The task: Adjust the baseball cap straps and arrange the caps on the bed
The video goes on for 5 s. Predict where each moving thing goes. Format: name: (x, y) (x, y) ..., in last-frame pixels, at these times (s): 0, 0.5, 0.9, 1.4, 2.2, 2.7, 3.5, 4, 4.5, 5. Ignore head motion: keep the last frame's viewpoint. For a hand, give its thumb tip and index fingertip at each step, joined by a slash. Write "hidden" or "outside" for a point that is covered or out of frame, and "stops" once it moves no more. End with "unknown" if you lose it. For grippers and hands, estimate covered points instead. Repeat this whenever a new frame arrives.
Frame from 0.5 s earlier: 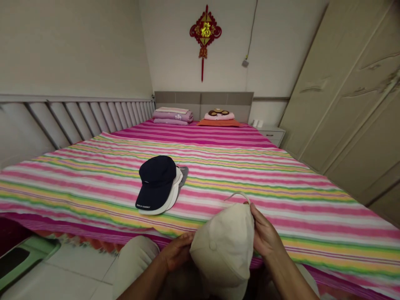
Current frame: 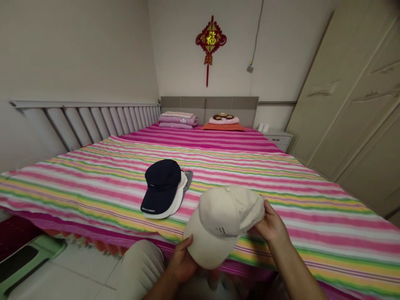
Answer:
beige baseball cap: (222, 223) (194, 179) (159, 175) (159, 185) (159, 186) (164, 185) stops
left hand: (193, 234)/(200, 230) (165, 186)/(171, 180) (144, 185)/(147, 179) (147, 203)/(149, 199) (150, 208)/(149, 207) (152, 203)/(151, 201) (154, 199)/(154, 198) (161, 200)/(159, 195) (160, 198)/(158, 192) (159, 201)/(156, 193)
right hand: (260, 199)/(258, 194) (277, 221)/(279, 218) (275, 222)/(277, 216) (276, 223)/(277, 217) (276, 223)/(277, 217) (277, 222)/(278, 218) stops

